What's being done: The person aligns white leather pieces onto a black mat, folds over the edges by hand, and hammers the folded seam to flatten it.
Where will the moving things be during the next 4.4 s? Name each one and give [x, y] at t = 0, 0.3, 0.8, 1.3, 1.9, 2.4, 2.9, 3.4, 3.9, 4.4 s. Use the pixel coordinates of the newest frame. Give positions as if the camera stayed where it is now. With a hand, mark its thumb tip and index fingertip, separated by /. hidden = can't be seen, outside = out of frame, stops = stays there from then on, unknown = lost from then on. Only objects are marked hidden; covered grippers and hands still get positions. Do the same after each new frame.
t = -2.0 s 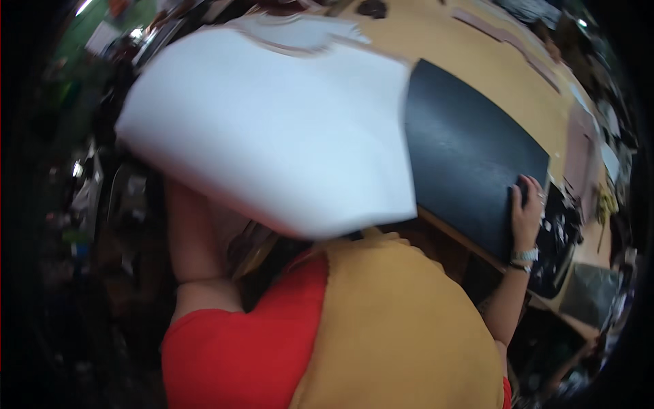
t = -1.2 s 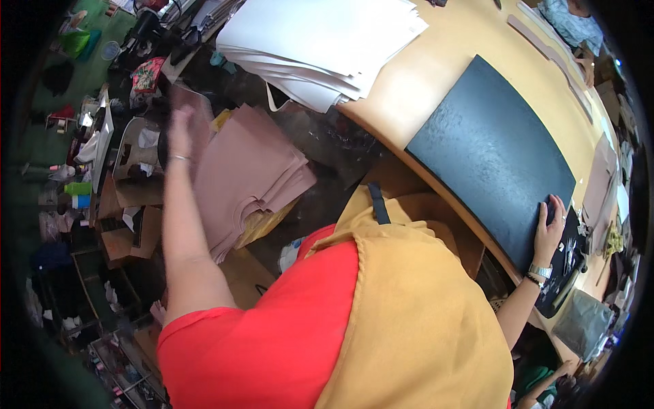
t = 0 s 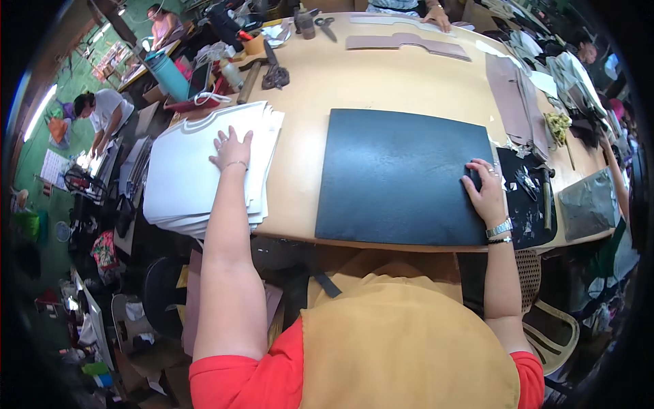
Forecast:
white leather piece with mauve reverse: [199, 169] [204, 122] [381, 153] [385, 159] [382, 160] [383, 161] [383, 163] [384, 164] [430, 188] [428, 200]
small black thread snips: [527, 187] [527, 187] [526, 184] [536, 176] [467, 186] [461, 181] [460, 178] [475, 169] [490, 149] [465, 174]
left hand: [248, 131]/[229, 124] [202, 127]/[204, 122] [390, 243]/[399, 208] [417, 248]/[443, 223] [417, 248]/[443, 224] unknown
right hand: [467, 178]/[472, 166] [465, 178]/[471, 166] [528, 192]/[530, 183] [536, 169]/[536, 174] [462, 177]/[457, 194] [456, 173]/[456, 192] [452, 169]/[452, 187] [468, 170]/[475, 163] [477, 146]/[475, 149] [453, 176]/[453, 175]

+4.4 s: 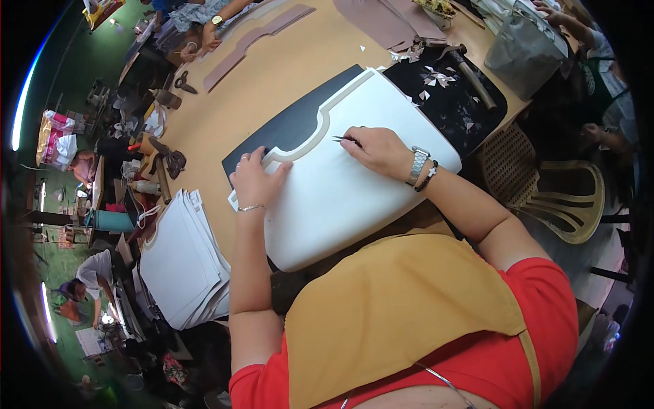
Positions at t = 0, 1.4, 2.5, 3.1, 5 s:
white leather piece with mauve reverse: [342, 179] [347, 197] [351, 189] [345, 177] [281, 166]
small black thread snips: [347, 140] [294, 169] [296, 136] [299, 108] [354, 145]
left hand: [283, 164]/[260, 150] [278, 179]/[281, 179] [288, 188]/[292, 187] [329, 218]/[292, 193] [356, 229]/[361, 194]
right hand: [343, 147]/[348, 141] [287, 170]/[308, 179] [295, 148]/[302, 139] [314, 113]/[307, 103] [344, 146]/[363, 154]

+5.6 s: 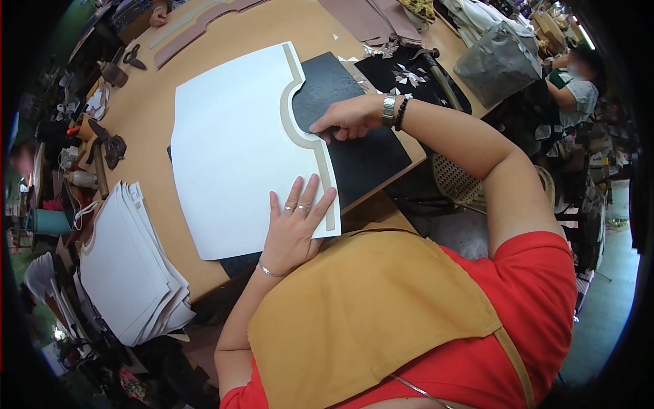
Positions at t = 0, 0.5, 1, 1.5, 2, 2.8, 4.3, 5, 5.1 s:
white leather piece with mauve reverse: [240, 153] [238, 156] [237, 157] [235, 160] [224, 167] [223, 169] [219, 174] [274, 169] [280, 164]
small black thread snips: [323, 132] [319, 129] [318, 127] [316, 128] [320, 127] [314, 131] [300, 135] [393, 79] hidden
left hand: [323, 226]/[331, 188] [324, 226]/[330, 188] [325, 225]/[330, 189] [321, 226]/[326, 189] [281, 159]/[270, 154] [276, 147]/[272, 151] [275, 148]/[272, 152] [271, 131]/[237, 115] [276, 147]/[246, 111]
right hand: [311, 130]/[331, 140] [310, 126]/[331, 136] [308, 125]/[329, 136] [306, 123]/[327, 135] [310, 120]/[323, 136] [301, 122]/[314, 140] [292, 127]/[305, 143] [387, 82]/[389, 71] [372, 84]/[373, 71]

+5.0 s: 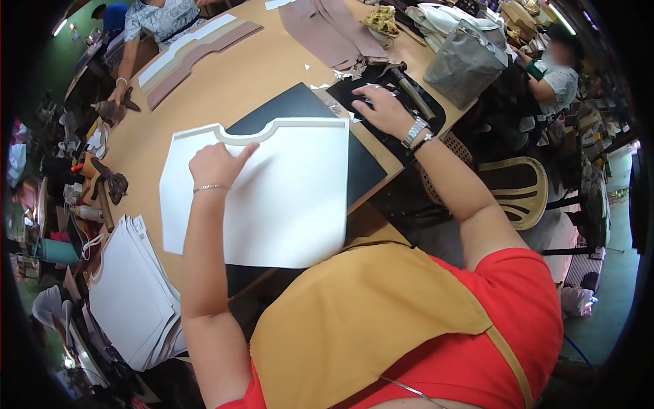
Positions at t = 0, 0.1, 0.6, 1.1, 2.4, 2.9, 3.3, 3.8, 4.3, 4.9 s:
white leather piece with mauve reverse: [266, 194] [270, 189] [304, 197] [303, 189] [300, 199] [295, 206] [293, 206] [292, 212] stops
small black thread snips: [363, 99] hidden hidden hidden [385, 105] stops
wooden-handled cobbler's hammer: [411, 90] [411, 90] [411, 90] [411, 90] [315, 118] [296, 126] [295, 137] [306, 143] [307, 147] [295, 150]
left hand: [259, 159]/[228, 147] [264, 174]/[236, 143] [284, 174]/[263, 156] [295, 133]/[292, 128] [279, 154]/[280, 146] [277, 168]/[276, 159] [274, 196]/[254, 182] [277, 186]/[261, 188] [276, 177]/[271, 172] [278, 175]/[276, 172]
right hand: [361, 103]/[362, 92] [346, 106]/[346, 94] [314, 119]/[304, 113] [315, 121]/[309, 119] [329, 138]/[342, 133] [315, 143]/[327, 137] [308, 151]/[318, 140] [324, 161]/[337, 154] [324, 162]/[336, 154] [313, 163]/[324, 153]

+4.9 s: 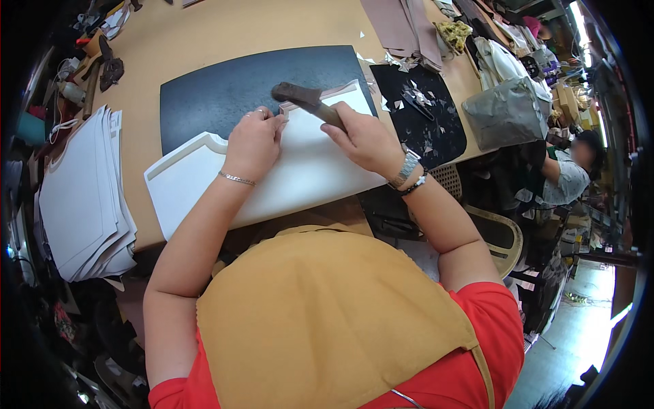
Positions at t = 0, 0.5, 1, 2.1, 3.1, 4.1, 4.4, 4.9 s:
white leather piece with mauve reverse: [278, 169] [275, 171] [274, 171] [271, 177] [270, 179] [309, 137] stops
wooden-handled cobbler's hammer: [315, 106] [314, 109] [316, 118] [305, 124] [285, 129] [316, 100] [291, 93] [286, 106]
left hand: [282, 124]/[281, 120] [276, 131]/[272, 126] [271, 134]/[267, 128] [253, 146]/[256, 141] [242, 156]/[243, 152] [253, 125]/[248, 119] [253, 128]/[252, 123] [245, 133]/[242, 126]
right hand: [326, 128]/[340, 123] [327, 128]/[341, 122] [329, 137]/[342, 130] [322, 144]/[337, 137] [309, 152]/[325, 143] [325, 123]/[337, 121] [308, 119]/[318, 114] [303, 127]/[318, 122]

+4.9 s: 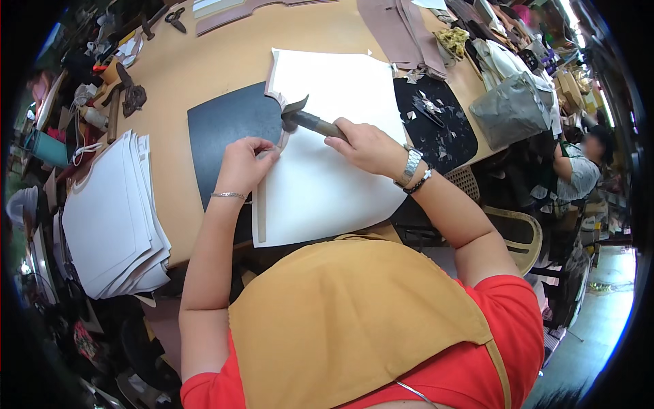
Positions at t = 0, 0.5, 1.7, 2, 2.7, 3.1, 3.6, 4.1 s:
white leather piece with mauve reverse: [329, 151] [332, 150] [332, 147] [332, 148] [334, 147] [337, 137] stops
wooden-handled cobbler's hammer: [315, 124] [315, 134] [307, 146] [305, 148] [286, 145] [300, 128] [297, 129] [282, 121]
left hand: [275, 152]/[270, 145] [268, 155]/[261, 147] [260, 163]/[256, 158] [259, 167]/[259, 158] [273, 191]/[249, 171] [261, 158]/[247, 139] [256, 153]/[255, 138] [252, 163]/[252, 147]
right hand: [328, 143]/[341, 137] [328, 155]/[341, 148] [322, 166]/[335, 158] [321, 167]/[335, 161] [302, 160]/[317, 150] [314, 148]/[327, 141] [311, 145]/[324, 139] [294, 134]/[308, 130]

